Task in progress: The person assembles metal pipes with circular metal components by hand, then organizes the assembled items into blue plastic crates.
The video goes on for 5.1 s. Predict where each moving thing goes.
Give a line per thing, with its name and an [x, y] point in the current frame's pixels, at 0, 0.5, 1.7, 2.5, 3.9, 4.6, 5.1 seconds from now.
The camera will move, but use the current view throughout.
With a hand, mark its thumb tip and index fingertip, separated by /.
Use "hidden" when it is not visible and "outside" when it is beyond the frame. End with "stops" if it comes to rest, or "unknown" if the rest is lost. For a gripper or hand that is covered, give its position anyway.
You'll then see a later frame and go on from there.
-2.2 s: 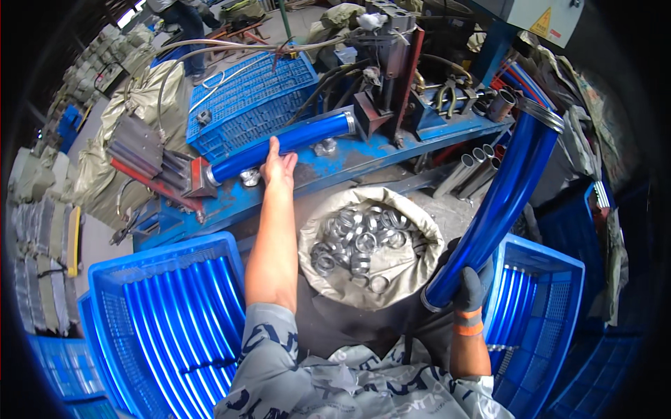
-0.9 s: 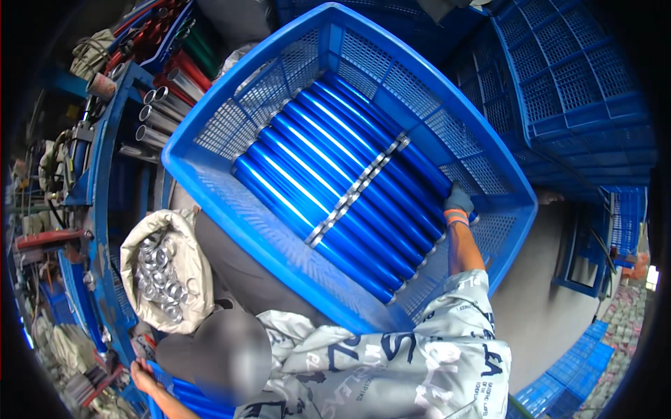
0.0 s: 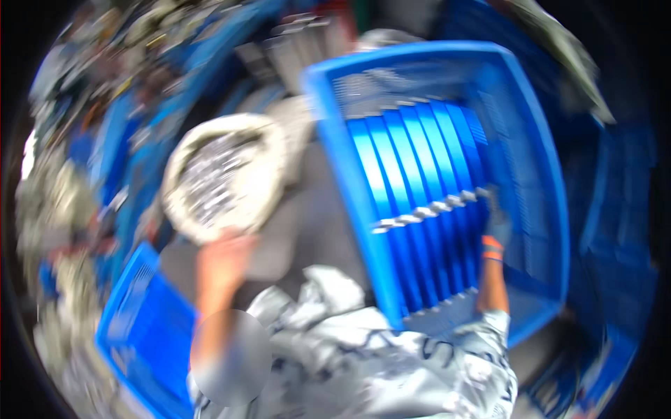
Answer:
blue metal pipe: hidden hidden [245, 357] [126, 296] [111, 293] [122, 276] [126, 285]
silver metal ring: hidden hidden hidden [124, 225] [122, 222] [121, 215] [100, 337]
silver metal ring: hidden hidden hidden [133, 219] [138, 225] [149, 213] [143, 213]
left hand: [250, 244]/[237, 232] [293, 335]/[287, 326] [250, 360]/[244, 363] [131, 317]/[117, 294] [118, 313]/[98, 288] [128, 296]/[114, 277] [111, 307]/[117, 289]
right hand: [495, 214]/[497, 218] [194, 198]/[194, 181] [212, 205]/[210, 193] [128, 237]/[125, 212] [123, 237]/[119, 201] [133, 219]/[131, 206] [143, 207]/[145, 208]

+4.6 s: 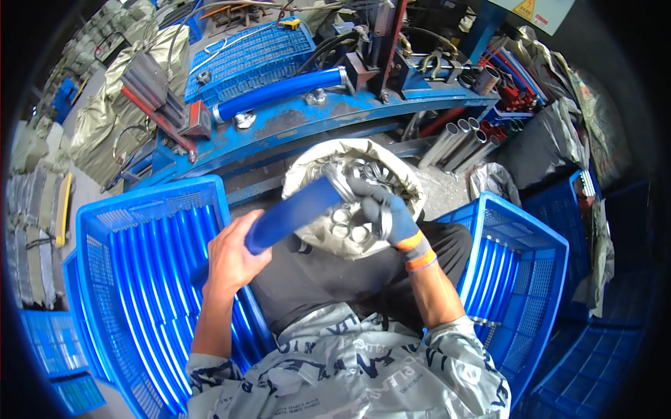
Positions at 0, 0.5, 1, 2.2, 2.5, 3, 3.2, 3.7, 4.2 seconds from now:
blue metal pipe: [281, 91] [281, 91] [281, 91] [293, 86] [313, 23] [498, 128] [507, 146] [520, 356] [494, 349]
blue metal pipe: [275, 225] [261, 232] [261, 234] [233, 209] [256, 173] [274, 89] stops
silver metal ring: [340, 185] [167, 247] [159, 255] [158, 241] [175, 197] [207, 112] [211, 112] hidden hidden
silver metal ring: [384, 222] [365, 209] [356, 213] [309, 178] [336, 148] [339, 72] [343, 74] hidden hidden
left hand: [264, 247]/[261, 216] [223, 236]/[238, 221] [225, 240]/[238, 223] [211, 223]/[223, 212] [235, 177]/[242, 171] [272, 79]/[277, 91] [273, 81]/[278, 91] [270, 117]/[278, 117] [250, 148]/[249, 149]
right hand: [362, 208]/[354, 190] [381, 211]/[361, 203] [359, 230]/[360, 186] [318, 80]/[314, 59] [350, 71]/[356, 31] [468, 173]/[466, 154] [479, 202]/[491, 178] [505, 375]/[523, 372] [490, 374]/[498, 372]

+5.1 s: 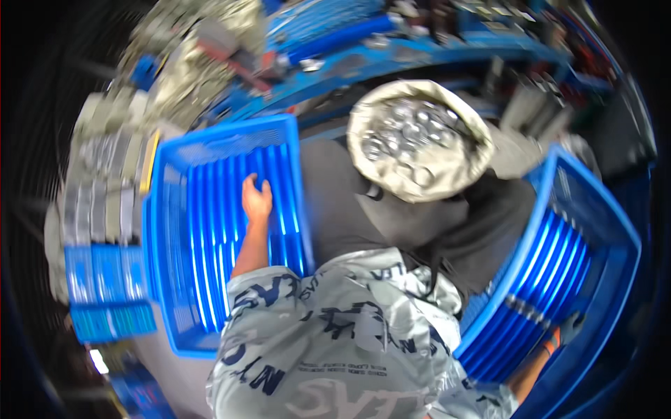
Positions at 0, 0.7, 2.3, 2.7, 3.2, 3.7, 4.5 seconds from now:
blue metal pipe: hidden [214, 303] [309, 166] [301, 164] [300, 161] [259, 149] [297, 152]
silver metal ring: hidden hidden [389, 117] [368, 116] [357, 112] [170, 114] [179, 180]
silver metal ring: hidden hidden [417, 143] [393, 144] [382, 137] [407, 162] [376, 108]
left hand: [266, 182]/[254, 175] [209, 282]/[204, 290] [289, 170]/[291, 135] [275, 164]/[278, 128] [277, 167]/[278, 130] [239, 146]/[237, 136] [230, 157]/[246, 138]
right hand: [582, 312]/[589, 312] [401, 131]/[403, 108] [395, 126]/[390, 109] [366, 134]/[374, 90] [360, 133]/[362, 95] [402, 150]/[398, 146] [376, 122]/[380, 91]

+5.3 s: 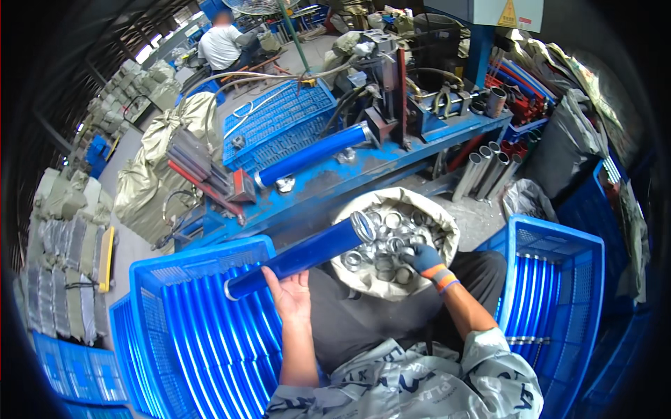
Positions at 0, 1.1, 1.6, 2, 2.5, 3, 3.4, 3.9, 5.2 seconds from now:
blue metal pipe: [312, 155] [467, 76] [529, 179] [589, 319] [520, 372] [530, 365] [525, 362] hidden hidden
blue metal pipe: [301, 257] [290, 151] [296, 156] stops
silver metal ring: [259, 180] outside [526, 82] [610, 298] [530, 338] hidden hidden hidden hidden
silver metal ring: [367, 132] [435, 191] [495, 285] hidden hidden hidden hidden hidden hidden
silver metal ring: [231, 290] [228, 182] [240, 183] hidden hidden hidden hidden [241, 185] [241, 185]
silver metal ring: [363, 226] [356, 123] [353, 133] hidden hidden hidden hidden [347, 132] [347, 132]
left hand: [270, 265]/[285, 249] [289, 149]/[291, 157] [292, 157]/[297, 167] [290, 228]/[286, 221] [304, 232]/[296, 225] [321, 249]/[314, 242] [326, 247]/[322, 241] [316, 418]/[280, 386] [165, 319]/[153, 315]
right hand: [411, 253]/[412, 245] [443, 141]/[458, 109] [513, 239]/[526, 216] [566, 334]/[576, 328] [518, 390]/[523, 389] [519, 387]/[528, 387] [518, 381]/[527, 384] [543, 266]/[543, 259] [378, 255]/[377, 231]

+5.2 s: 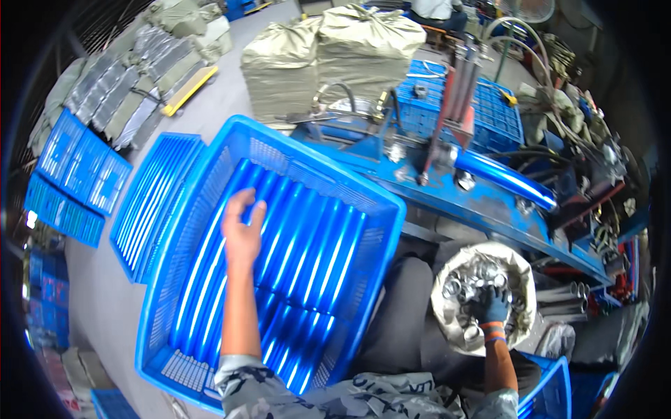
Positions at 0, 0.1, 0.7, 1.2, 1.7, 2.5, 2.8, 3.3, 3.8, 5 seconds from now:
blue metal pipe: hidden hidden hidden [255, 235] [438, 269] [471, 321] [464, 320] [465, 306] [448, 315] [410, 304]
silver metal ring: hidden hidden hidden hidden hidden [536, 339] [528, 337] [537, 274] [349, 257] [303, 283]
silver metal ring: hidden hidden hidden hidden hidden [532, 368] [527, 366] [526, 340] [514, 335] [482, 314]
left hand: [258, 210]/[246, 194] [253, 218]/[239, 204] [259, 237]/[230, 224] [293, 257]/[267, 233] [410, 295]/[411, 259] [435, 327]/[464, 302] [431, 326]/[459, 301] [446, 330]/[451, 294] [442, 309]/[440, 292] [381, 295]/[399, 283]
right hand: [476, 305]/[492, 287] [477, 304]/[490, 288] [481, 303]/[488, 296] [488, 302]/[494, 296] [534, 330]/[528, 312] [524, 359]/[546, 316] [523, 353]/[536, 320] [527, 330]/[523, 321] [515, 348]/[516, 325] [508, 328]/[499, 308]

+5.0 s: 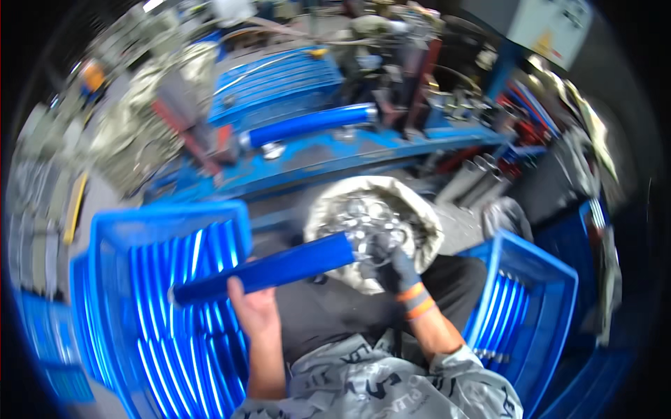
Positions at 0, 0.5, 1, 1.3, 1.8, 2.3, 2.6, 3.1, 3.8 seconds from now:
blue metal pipe: [309, 124] [309, 124] [309, 124] [309, 124] [319, 121] [411, 92] [514, 173] [514, 188] [490, 389]
blue metal pipe: [267, 272] [301, 266] [302, 269] [299, 253] [255, 243] [276, 210] [318, 113] [319, 117] [309, 117]
silver metal ring: [245, 140] [245, 140] [245, 140] [245, 140] [245, 140] [396, 29] [561, 113] [553, 120] [517, 361]
silver metal ring: [371, 113] [371, 113] [371, 113] [371, 113] [384, 113] [418, 183] [439, 237] [442, 256] hidden
silver metal ring: [176, 295] [201, 280] [196, 280] [204, 267] [171, 272] [189, 225] [242, 131] [250, 132] hidden
silver metal ring: [362, 247] [403, 255] [396, 253] [386, 237] [338, 212] [359, 187] [388, 101] [384, 108] hidden
left hand: [238, 277]/[253, 260] [255, 274]/[271, 255] [266, 274]/[275, 259] [260, 259]/[273, 244] [234, 259]/[245, 245] [257, 223]/[261, 215] [313, 114]/[310, 121] [312, 114]/[315, 125] [299, 125]/[302, 134]
right hand: [396, 245]/[380, 233] [390, 278]/[398, 227] [395, 268]/[391, 234] [391, 244]/[384, 217] [351, 113]/[350, 96] [404, 145]/[415, 117] [458, 213]/[468, 194] [467, 226]/[477, 208] [473, 413]/[485, 413]

